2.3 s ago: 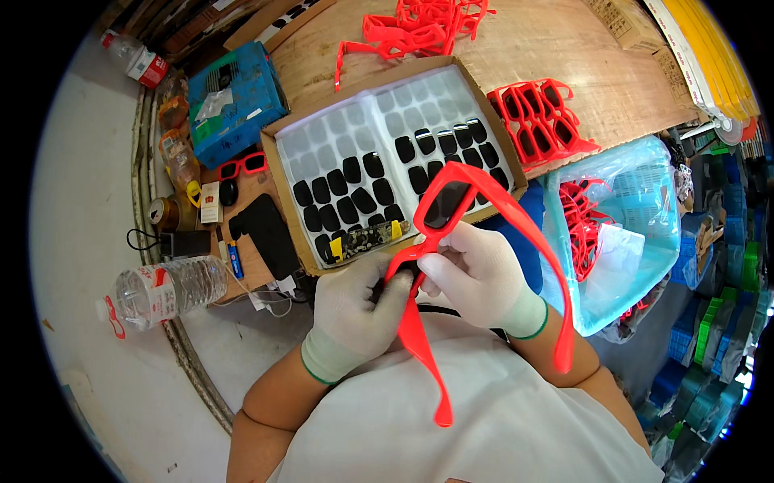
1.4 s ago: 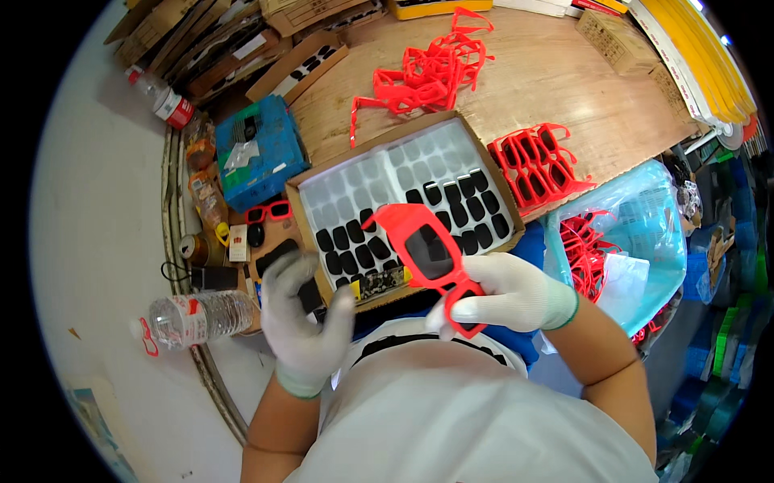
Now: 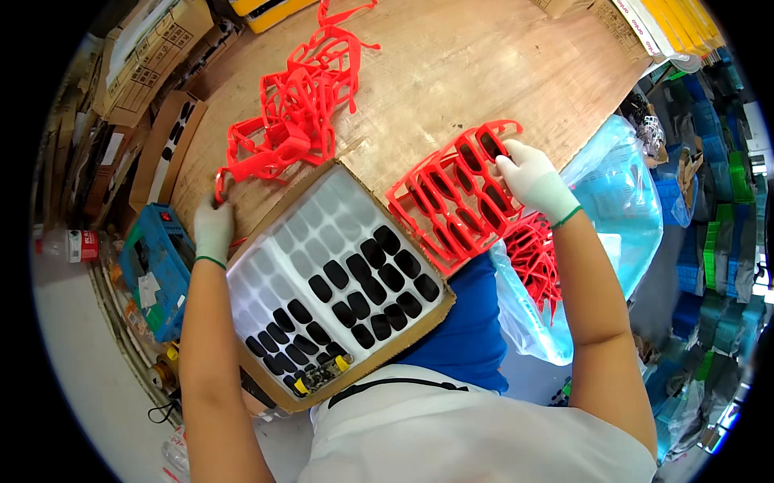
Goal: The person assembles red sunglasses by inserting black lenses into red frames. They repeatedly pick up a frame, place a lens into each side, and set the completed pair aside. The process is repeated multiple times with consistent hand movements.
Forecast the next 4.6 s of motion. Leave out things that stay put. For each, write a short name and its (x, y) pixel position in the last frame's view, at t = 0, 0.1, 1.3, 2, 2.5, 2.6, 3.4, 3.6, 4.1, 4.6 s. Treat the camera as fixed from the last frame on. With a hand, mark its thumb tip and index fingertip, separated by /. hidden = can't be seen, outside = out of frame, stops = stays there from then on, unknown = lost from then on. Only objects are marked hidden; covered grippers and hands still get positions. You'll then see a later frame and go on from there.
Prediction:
red sunglasses with black lenses: (499, 163) (492, 164) (490, 181) stops
red sunglasses frame: (252, 165) (246, 174) (319, 436) (335, 459) (266, 444) (292, 440) (325, 453) (331, 452) (323, 458) (310, 461)
black lens: hidden hidden hidden hidden hidden (342, 437) (338, 428) (344, 429) (338, 435) (325, 438)
left hand: (230, 206)/(226, 197) (219, 209)/(217, 201) (331, 436)/(334, 409) (349, 453)/(347, 427) (286, 441)/(286, 429) (305, 439)/(305, 424) (333, 443)/(339, 424) (338, 443)/(347, 424) (333, 447)/(336, 432) (323, 450)/(322, 433)
right hand: (500, 159)/(504, 166) (495, 158)/(498, 164) (329, 279)/(324, 264) (330, 284)/(330, 259) (342, 403)/(327, 397) (343, 434)/(326, 434) (344, 434)/(335, 422) (348, 434)/(341, 421) (341, 435)/(339, 429) (330, 442)/(324, 436)

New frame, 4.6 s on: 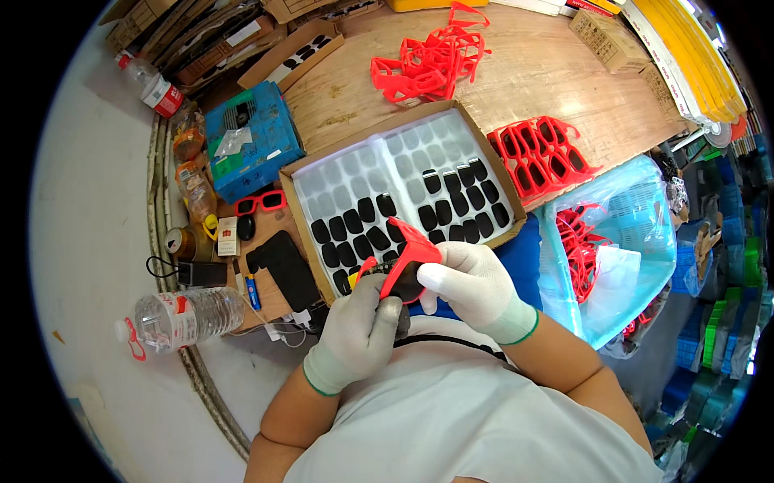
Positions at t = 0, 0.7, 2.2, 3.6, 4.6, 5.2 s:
red sunglasses frame: (400, 280) (396, 282) (396, 292) (387, 300) (411, 276) (417, 284)
black lens: (408, 283) (403, 286) (400, 293) (396, 292) (415, 279) (423, 286)
left hand: (395, 302)/(396, 289) (393, 301)/(391, 288) (388, 309)/(393, 300) (392, 323)/(387, 304) (406, 292)/(411, 281) (422, 305)/(415, 279)
right hand: (423, 273)/(409, 279) (416, 275)/(410, 285) (419, 285)/(401, 291) (413, 294)/(395, 295) (427, 284)/(414, 284) (431, 291)/(428, 289)

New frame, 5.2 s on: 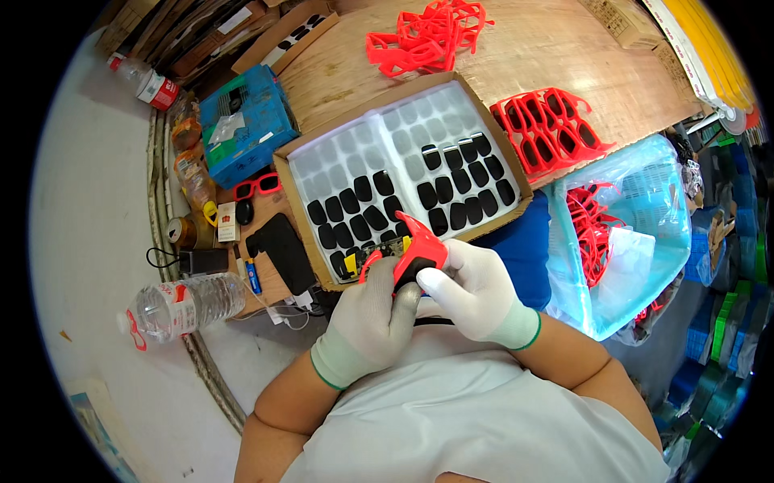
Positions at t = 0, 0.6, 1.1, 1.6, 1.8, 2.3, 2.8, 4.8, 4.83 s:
red sunglasses frame: (409, 268) (394, 269) (414, 246) (467, 196) (468, 193) (449, 238) (428, 265) stops
black lens: (415, 270) (399, 270) (419, 248) (498, 221) (490, 220) (461, 275) (452, 300) hidden hidden
left hand: (413, 291)/(407, 262) (392, 289)/(390, 260) (406, 268)/(405, 239) (382, 189)/(364, 175) (381, 193)/(362, 182) (399, 252)/(388, 239) (401, 270)/(416, 250) (413, 256)/(419, 246) (413, 253)/(417, 245)
right hand: (423, 276)/(421, 273) (411, 278)/(407, 270) (424, 260)/(429, 238) (515, 226)/(491, 230) (508, 224)/(485, 230) (466, 281)/(444, 211) (445, 275)/(424, 279) (442, 273)/(428, 275) (441, 271)/(428, 273)

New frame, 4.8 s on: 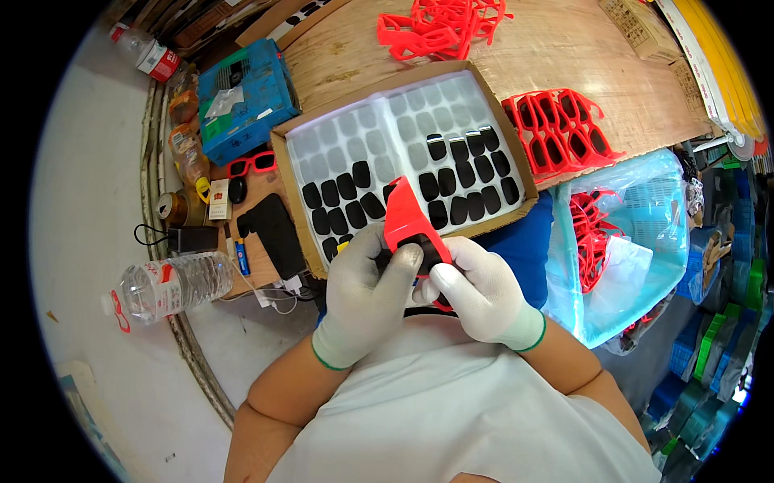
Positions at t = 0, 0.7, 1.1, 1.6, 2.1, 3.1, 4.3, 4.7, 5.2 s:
red sunglasses frame: (423, 257) (421, 272) (408, 284) (396, 285) (400, 269) (394, 260) (419, 271) (434, 264) (451, 265)
black lens: (420, 254) (426, 278) (416, 294) (403, 298) (400, 282) (391, 263) (402, 258) (417, 252) (454, 257)
left hand: (411, 250)/(416, 240) (412, 285)/(428, 274) (401, 302)/(416, 285) (384, 314)/(401, 288) (384, 296)/(398, 270) (384, 258)/(385, 255) (384, 263)/(396, 249) (365, 235)/(402, 240) (444, 274)/(451, 237)
right hand: (438, 270)/(424, 271) (442, 292)/(427, 296) (427, 306)/(415, 313) (411, 308)/(407, 312) (416, 298)/(415, 291) (406, 275)/(416, 284) (431, 288)/(410, 278) (446, 281)/(434, 262) (483, 301)/(450, 262)

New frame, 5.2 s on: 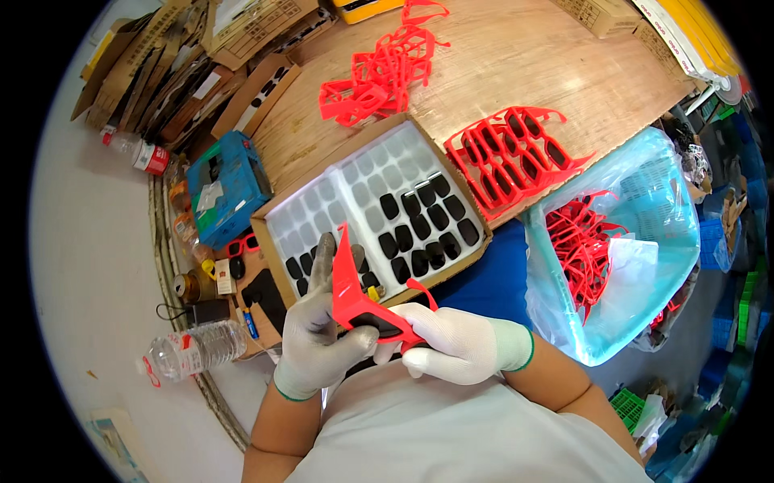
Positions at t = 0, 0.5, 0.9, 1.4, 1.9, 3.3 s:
red sunglasses frame: (387, 327) (575, 101) (549, 141) (531, 147) (526, 142) (526, 142)
black lens: (374, 325) (571, 96) (543, 123) (519, 127) stops
left hand: (370, 339)/(374, 307) (368, 224)/(373, 224) (350, 101)/(337, 93) (474, 201)/(452, 140) (306, 411)/(304, 407) (374, 461)/(376, 461)
right hand: (412, 358)/(378, 328) (576, 113)/(580, 120) (555, 132)/(555, 143) (530, 137)/(528, 146) (579, 188)/(577, 170) (502, 318)/(497, 302)

